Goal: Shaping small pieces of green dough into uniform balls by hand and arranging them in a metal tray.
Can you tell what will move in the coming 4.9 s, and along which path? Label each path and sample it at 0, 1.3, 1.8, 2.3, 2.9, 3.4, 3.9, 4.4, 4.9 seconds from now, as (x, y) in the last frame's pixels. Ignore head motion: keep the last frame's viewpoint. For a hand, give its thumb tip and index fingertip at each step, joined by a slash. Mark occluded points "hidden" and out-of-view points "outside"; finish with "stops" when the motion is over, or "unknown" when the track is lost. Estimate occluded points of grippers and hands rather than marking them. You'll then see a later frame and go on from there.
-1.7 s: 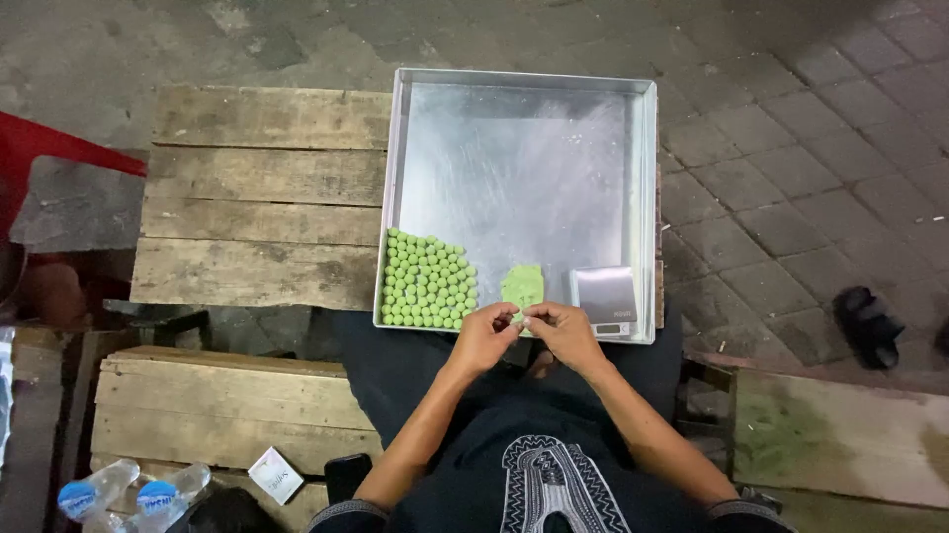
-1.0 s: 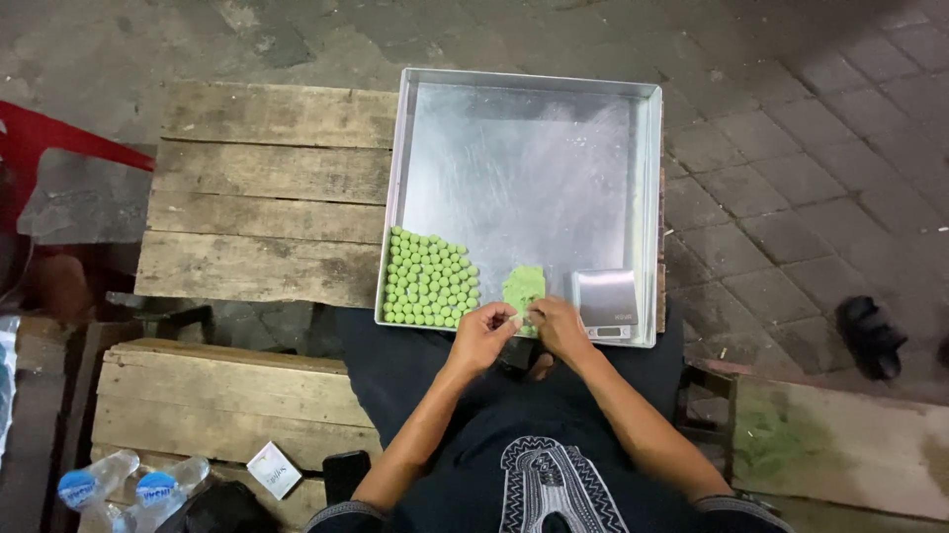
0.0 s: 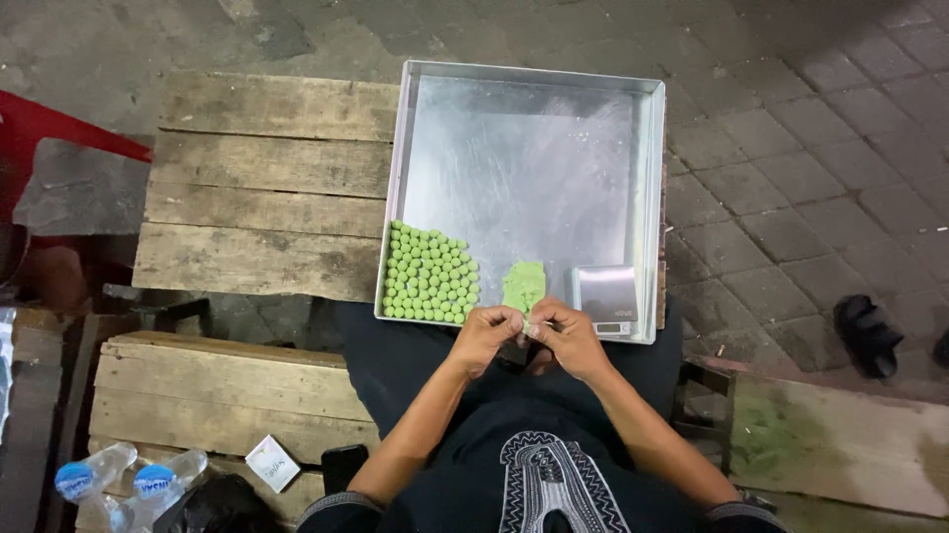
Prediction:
small green dough ball: (525, 327) (531, 316) (519, 309) (531, 316) (529, 321) (519, 307) (524, 319) stops
left hand: (526, 317)/(525, 325) (531, 309)/(533, 305) (516, 296)/(518, 295) (525, 316)/(529, 304) (527, 314)/(525, 306) (519, 306)/(517, 296) (520, 310)/(522, 310) stops
right hand: (527, 326)/(530, 324) (523, 325)/(528, 307) (521, 310)/(518, 296) (533, 315)/(533, 306) (527, 325)/(530, 314) (518, 313)/(515, 309) (527, 315)/(528, 307) stops

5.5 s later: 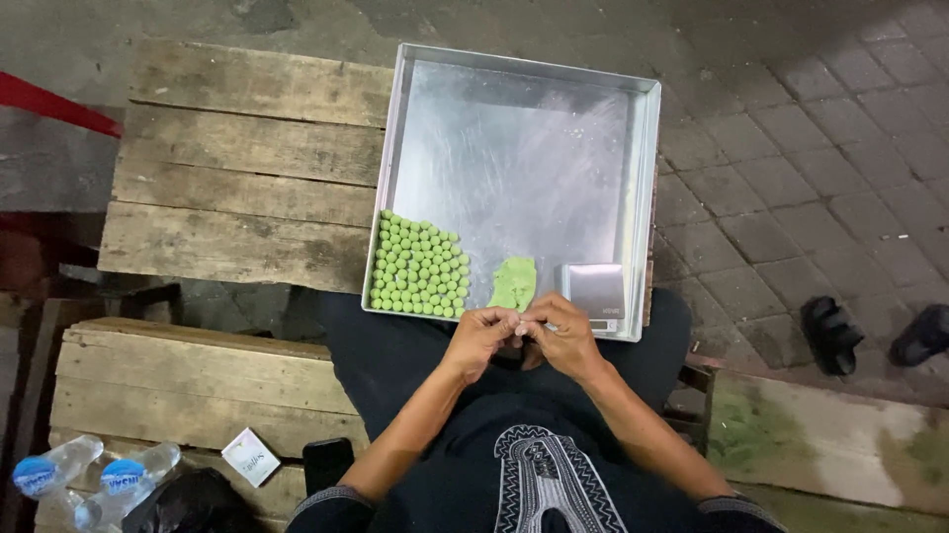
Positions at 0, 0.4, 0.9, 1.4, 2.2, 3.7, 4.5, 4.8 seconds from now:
small green dough ball: (519, 327) (521, 312) (514, 308) (520, 321) (520, 319) (517, 316) (519, 332) (515, 325)
left hand: (517, 315)/(520, 321) (521, 306)/(524, 290) (514, 308)/(513, 300) (517, 310)/(521, 307) (519, 311)/(524, 309) (514, 310)/(520, 311) (517, 327)/(525, 328) (512, 315)/(516, 314)
right hand: (517, 322)/(515, 315) (515, 322)/(526, 294) (525, 310)/(519, 302) (516, 322)/(518, 317) (527, 315)/(520, 310) (518, 313)/(516, 308) (516, 331)/(514, 328) (516, 325)/(511, 312)

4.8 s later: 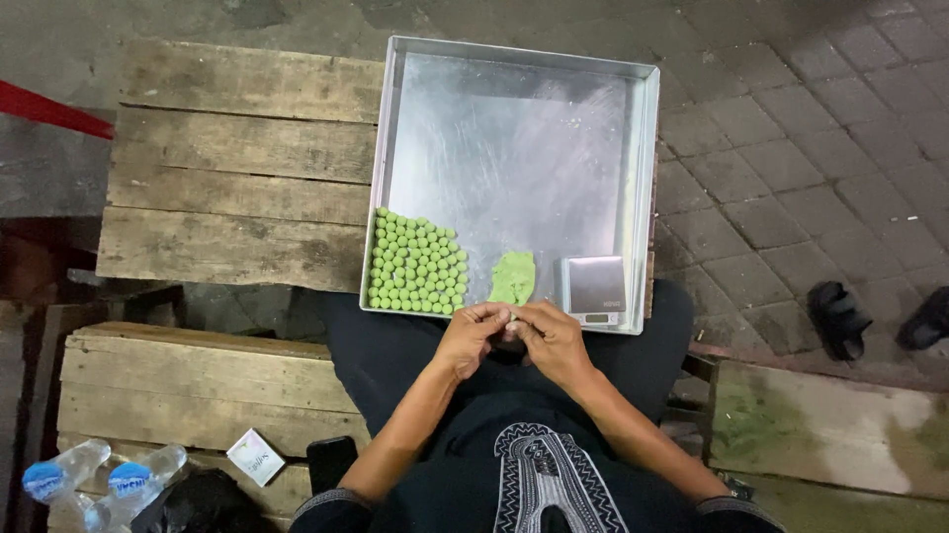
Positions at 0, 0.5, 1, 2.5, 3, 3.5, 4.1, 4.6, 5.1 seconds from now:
left hand: (509, 311)/(513, 310) (510, 315)/(512, 308) (508, 301)/(511, 296) (561, 354)/(565, 265) (555, 312)/(547, 247) (543, 318)/(532, 260) (586, 361)/(569, 278) (592, 383)/(579, 289) (578, 367)/(569, 276)
right hand: (512, 322)/(506, 309) (509, 323)/(513, 312) (532, 301)/(528, 281) (550, 298)/(541, 269) (566, 278)/(525, 266) (561, 279)/(515, 271) (592, 334)/(563, 263) (573, 272)/(527, 257) (567, 299)/(532, 280)

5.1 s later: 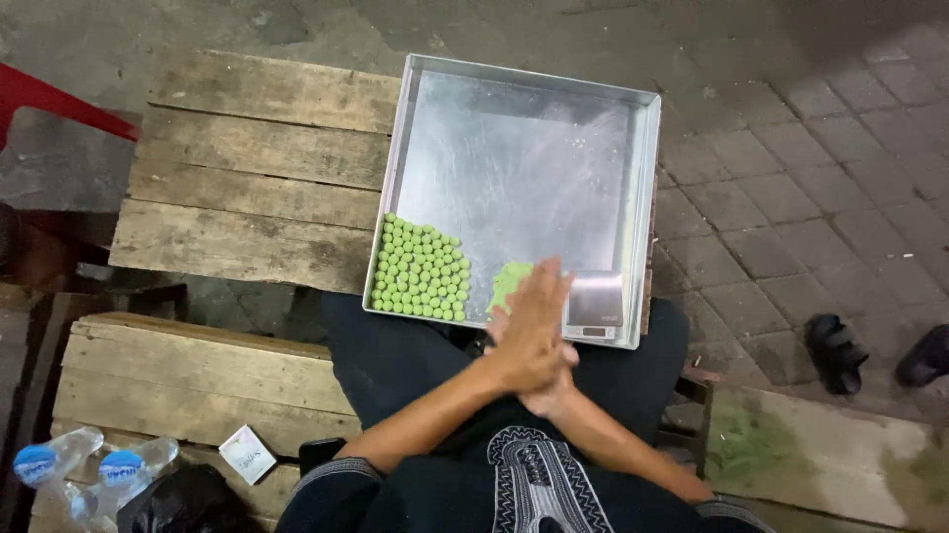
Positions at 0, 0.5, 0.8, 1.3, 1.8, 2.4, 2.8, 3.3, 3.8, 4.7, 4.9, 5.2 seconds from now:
left hand: (578, 365)/(572, 278) (559, 316)/(557, 265) (590, 382)/(588, 292) (564, 318)/(565, 267) (546, 314)/(537, 266) (537, 338)/(544, 268) (588, 385)/(585, 294) (582, 351)/(573, 282) (568, 341)/(568, 281) (563, 359)/(561, 294) (573, 368)/(590, 328) (557, 348)/(574, 304)
right hand: (569, 301)/(535, 283) (565, 329)/(527, 303) (557, 305)/(513, 289) (569, 297)/(520, 285) (574, 286)/(511, 275) (567, 281)/(540, 265) (580, 271)/(531, 263) (583, 307)/(533, 288) (560, 298)/(508, 293) (583, 295)/(528, 288) (576, 299)/(521, 285) (578, 306)/(527, 287)

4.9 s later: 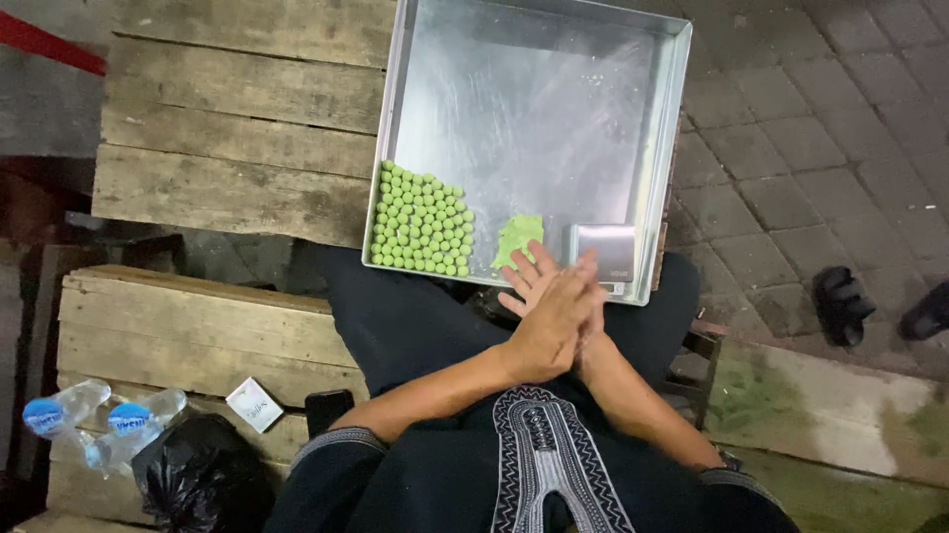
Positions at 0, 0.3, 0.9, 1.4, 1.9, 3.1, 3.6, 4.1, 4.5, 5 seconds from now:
left hand: (586, 332)/(607, 292) (570, 312)/(591, 267) (581, 317)/(576, 254) (602, 361)/(607, 283) (607, 361)/(601, 274) (593, 353)/(590, 263) (562, 280)/(562, 226) (492, 275)/(486, 251) (482, 272)/(478, 250) (506, 266)/(500, 248)
right hand: (591, 260)/(532, 244) (593, 268)/(538, 246) (590, 268)/(538, 251) (602, 255)/(540, 241) (581, 274)/(516, 264) (549, 272)/(497, 264) (552, 261)/(509, 257) (521, 227)/(515, 229) (478, 193)/(472, 184) (548, 209)/(540, 203)

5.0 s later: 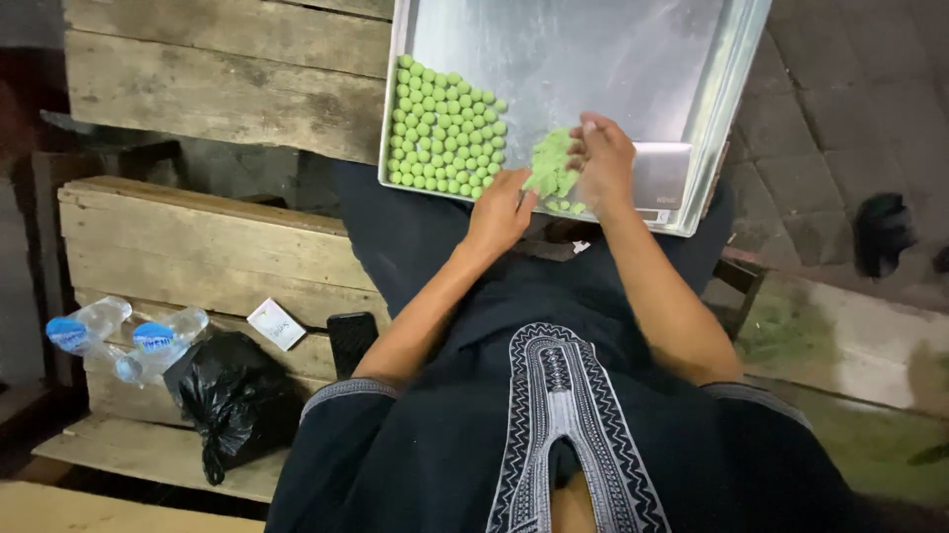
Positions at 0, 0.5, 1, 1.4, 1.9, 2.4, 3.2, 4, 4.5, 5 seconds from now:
small green dough piece: hidden hidden (541, 174) (535, 179) (540, 187) (556, 196) (563, 202) (570, 191) (568, 192) (571, 212)
left hand: (537, 192)/(531, 170) (541, 198)/(527, 175) (542, 179)/(538, 166) (536, 182)/(532, 171) (537, 184)/(534, 173) (561, 196)/(554, 187) (560, 192)/(556, 184) (569, 190)/(565, 180) (563, 197)/(562, 176) (564, 211)/(568, 197)
right hand: (590, 125)/(581, 117) (570, 157)/(567, 150) (552, 178)/(550, 161) (546, 191)/(538, 166) (553, 190)/(543, 174) (564, 198)/(559, 186) (566, 199)/(565, 189) (570, 199)/(571, 185) (575, 193)/(577, 183) (573, 207)/(573, 201)

